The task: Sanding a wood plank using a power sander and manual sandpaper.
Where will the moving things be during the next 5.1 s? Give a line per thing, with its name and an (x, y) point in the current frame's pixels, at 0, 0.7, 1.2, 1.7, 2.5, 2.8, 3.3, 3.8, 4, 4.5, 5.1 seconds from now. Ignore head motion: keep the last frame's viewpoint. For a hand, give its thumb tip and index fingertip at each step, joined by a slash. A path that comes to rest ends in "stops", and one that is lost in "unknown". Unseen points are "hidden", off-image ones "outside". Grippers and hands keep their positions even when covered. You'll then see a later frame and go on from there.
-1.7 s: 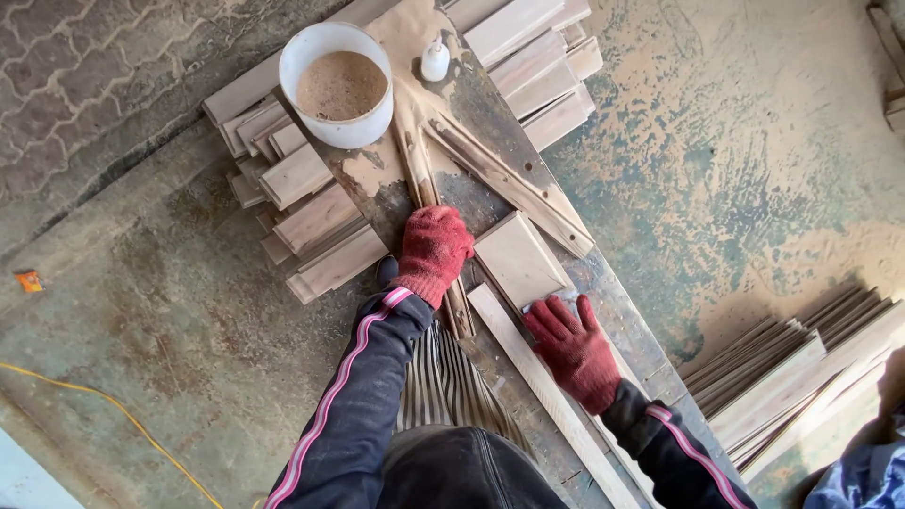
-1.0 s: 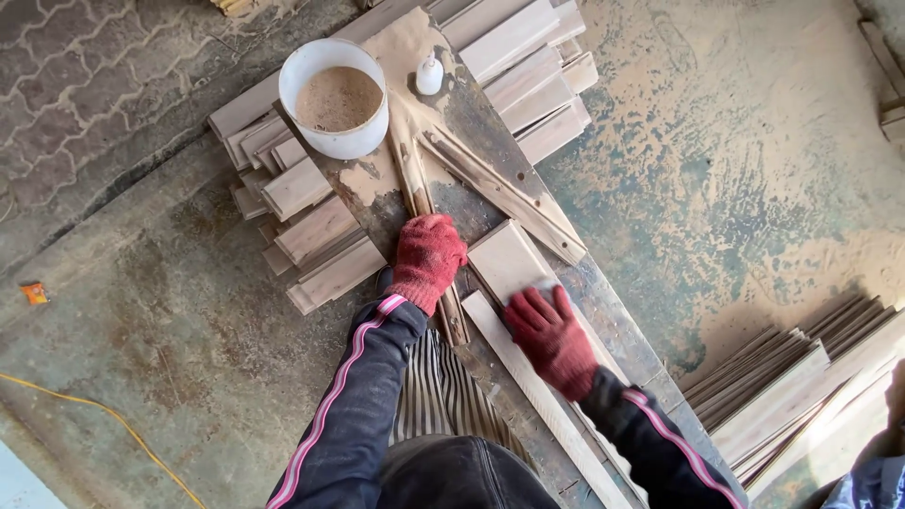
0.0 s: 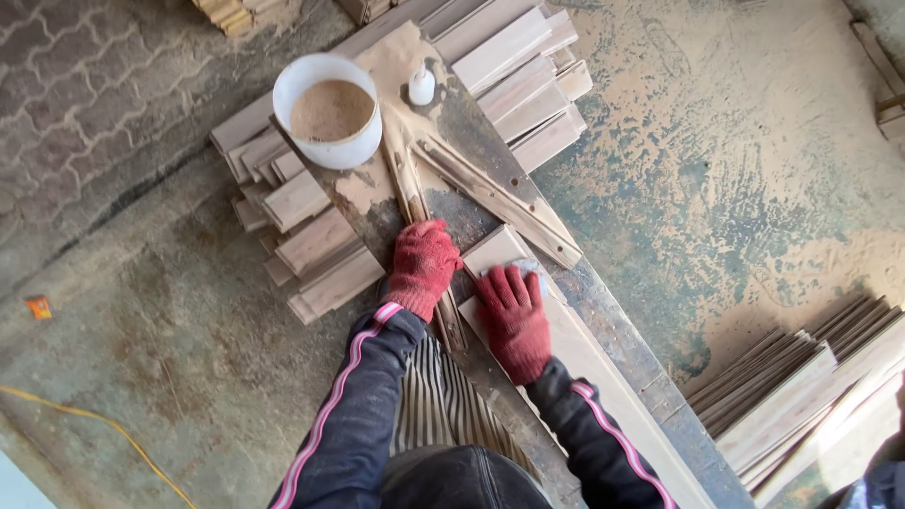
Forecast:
folded grey sandpaper: (519, 277) (511, 250) (688, 495) (567, 321) (517, 294) (603, 387) (506, 265) (503, 267) (519, 278) (534, 277) (539, 292)
left hand: (457, 253)/(454, 240) (456, 250)/(448, 247) (471, 241)/(457, 223) (456, 246)/(446, 232) (430, 252)/(435, 241) (432, 253)/(434, 234) (445, 266)/(451, 238) (442, 258)/(463, 227) (446, 261)/(464, 227) stops
right hand: (476, 298)/(478, 277) (465, 276)/(466, 250) outside/(662, 484) (515, 347)/(528, 320) (460, 296)/(486, 274) (558, 368)/(582, 361) (459, 274)/(485, 257) (452, 272)/(475, 251) (469, 289)/(488, 262) (476, 306)/(491, 277) (484, 331)/(501, 301)

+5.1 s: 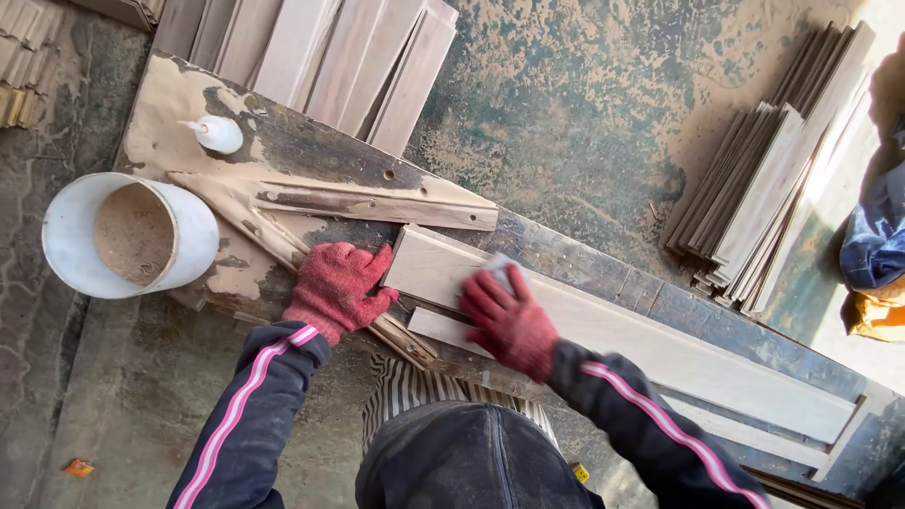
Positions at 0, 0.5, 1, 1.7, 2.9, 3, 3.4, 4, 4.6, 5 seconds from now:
folded grey sandpaper: (498, 273) (546, 292) (511, 286) (532, 294) (482, 241) (510, 272) (486, 241) (440, 234) (466, 241) (471, 236)
right hand: (464, 342)/(466, 300) (505, 363)/(507, 318) (494, 352)/(487, 315) (502, 354)/(501, 313) (452, 322)/(460, 276) (478, 339)/(483, 295) (454, 319)/(463, 274) (418, 318)/(423, 267) (437, 316)/(443, 271) (438, 313)/(448, 267)

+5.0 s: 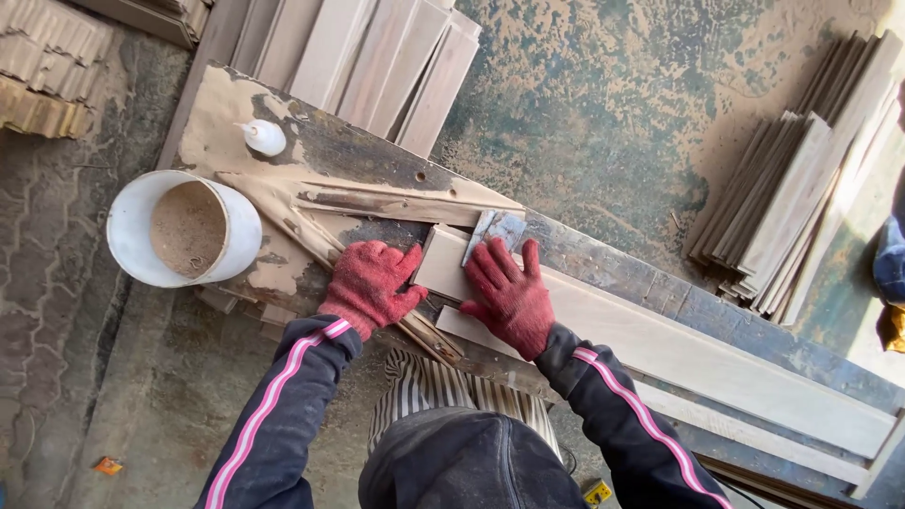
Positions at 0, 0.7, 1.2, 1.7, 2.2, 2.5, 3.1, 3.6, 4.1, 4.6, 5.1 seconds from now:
folded grey sandpaper: (496, 236) (493, 230) (511, 256) (487, 256) (546, 292) (483, 257) (564, 286) (543, 286) (523, 270) (511, 257) (519, 263)
right hand: (462, 310)/(474, 266) (459, 307)/(470, 261) (463, 318)/(473, 284) (453, 329)/(455, 290) (488, 348)/(498, 311) (454, 317)/(460, 283) (525, 343)/(528, 306) (503, 340)/(509, 304) (487, 333)/(492, 292) (481, 320)/(485, 282) (488, 322)/(494, 286)

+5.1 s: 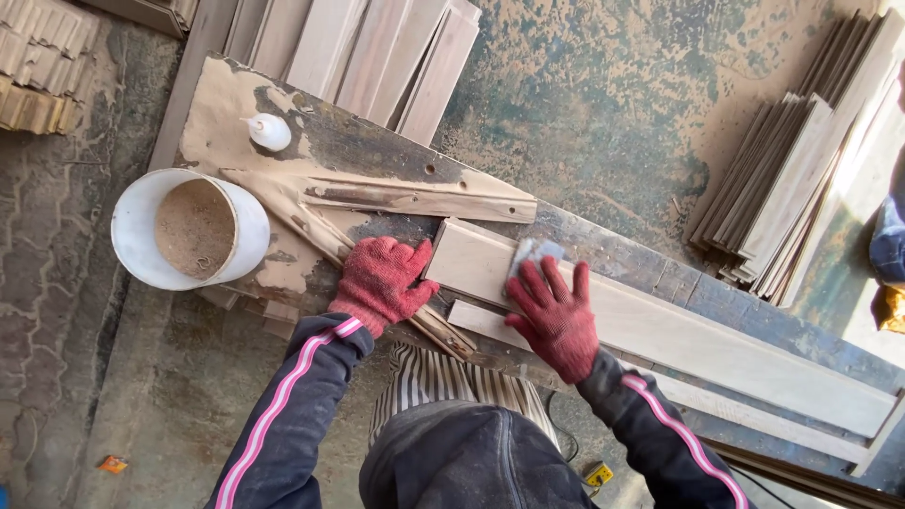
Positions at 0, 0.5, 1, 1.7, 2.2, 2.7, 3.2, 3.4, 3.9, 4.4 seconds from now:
folded grey sandpaper: (536, 260) (541, 264) (494, 249) (467, 246) (501, 263) (458, 252) (454, 257) (553, 300) (485, 227) (494, 240)
right hand: (503, 319)/(510, 283) (505, 315)/(513, 284) (457, 322)/(466, 277) (437, 311)/(441, 273) (463, 319)/(470, 288) (426, 305)/(429, 279) (421, 309)/(422, 279) (505, 336)/(514, 303) (439, 274)/(456, 237) (452, 280)/(464, 250)

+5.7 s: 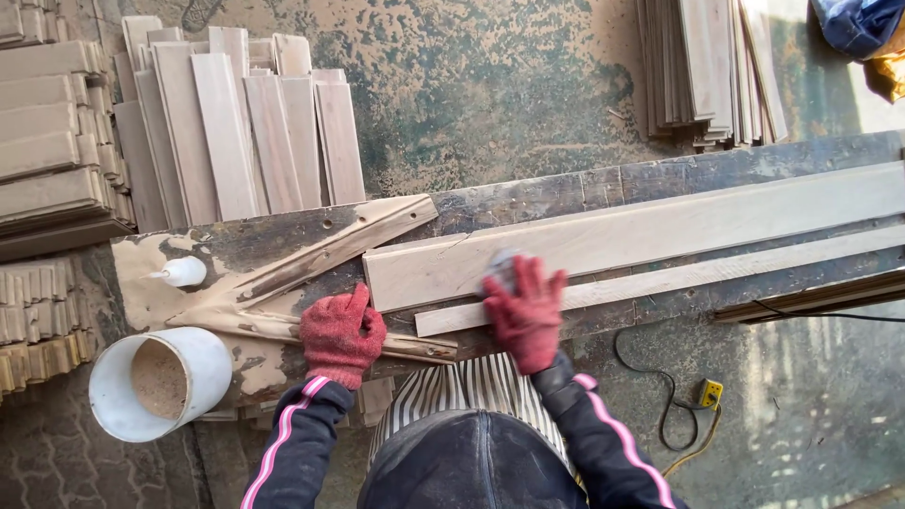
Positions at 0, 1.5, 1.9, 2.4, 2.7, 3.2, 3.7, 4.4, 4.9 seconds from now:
folded grey sandpaper: (512, 269) (533, 234) (543, 229) (387, 236) (442, 260) (654, 246) (569, 226) (551, 224) (528, 238)
left hand: (369, 315)/(367, 287) (371, 312)/(373, 282) (366, 314)/(368, 283) (368, 314)/(363, 313) (368, 310)/(365, 306) (373, 312)/(375, 295) (431, 304)/(395, 279) (483, 323)/(433, 279) (470, 323)/(422, 281)
right hand: (488, 300)/(488, 278) (500, 272)/(505, 246) (505, 270)/(509, 242) (381, 288)/(372, 261) (415, 312)/(412, 285) (609, 257)/(620, 237) (544, 261)/(542, 237) (536, 267)/(531, 242) (520, 285)/(515, 260)

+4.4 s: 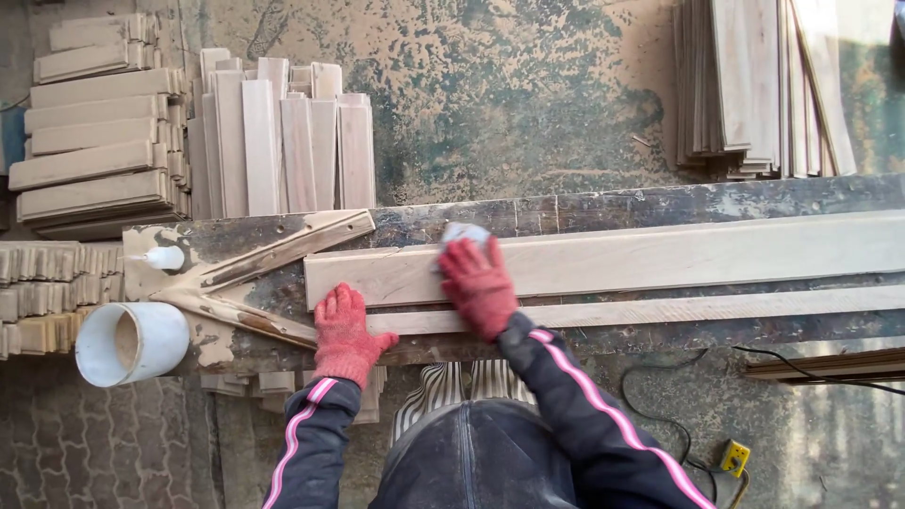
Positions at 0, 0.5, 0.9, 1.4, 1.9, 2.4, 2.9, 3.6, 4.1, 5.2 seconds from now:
folded grey sandpaper: (464, 242) (437, 255) (592, 272) (445, 264) (385, 274) (421, 263) (433, 264) (386, 257) (489, 257) (545, 266)
left hand: (398, 338)/(354, 292) (391, 337)/(349, 294) (390, 338)/(349, 297) (386, 336)/(346, 293) (387, 338)/(347, 295) (388, 341)/(348, 296) (387, 342)/(348, 297) (387, 342)/(349, 297) (386, 344)/(346, 301) (367, 350)/(351, 305)
right hand: (446, 285)/(443, 259) (428, 301)/(423, 276) (574, 312)/(570, 289) (442, 314)/(430, 292) (386, 325)/(379, 305) (418, 317)/(408, 295) (422, 319)/(417, 292) (385, 313)/(375, 286) (460, 308)/(460, 281) (495, 284)/(514, 263)

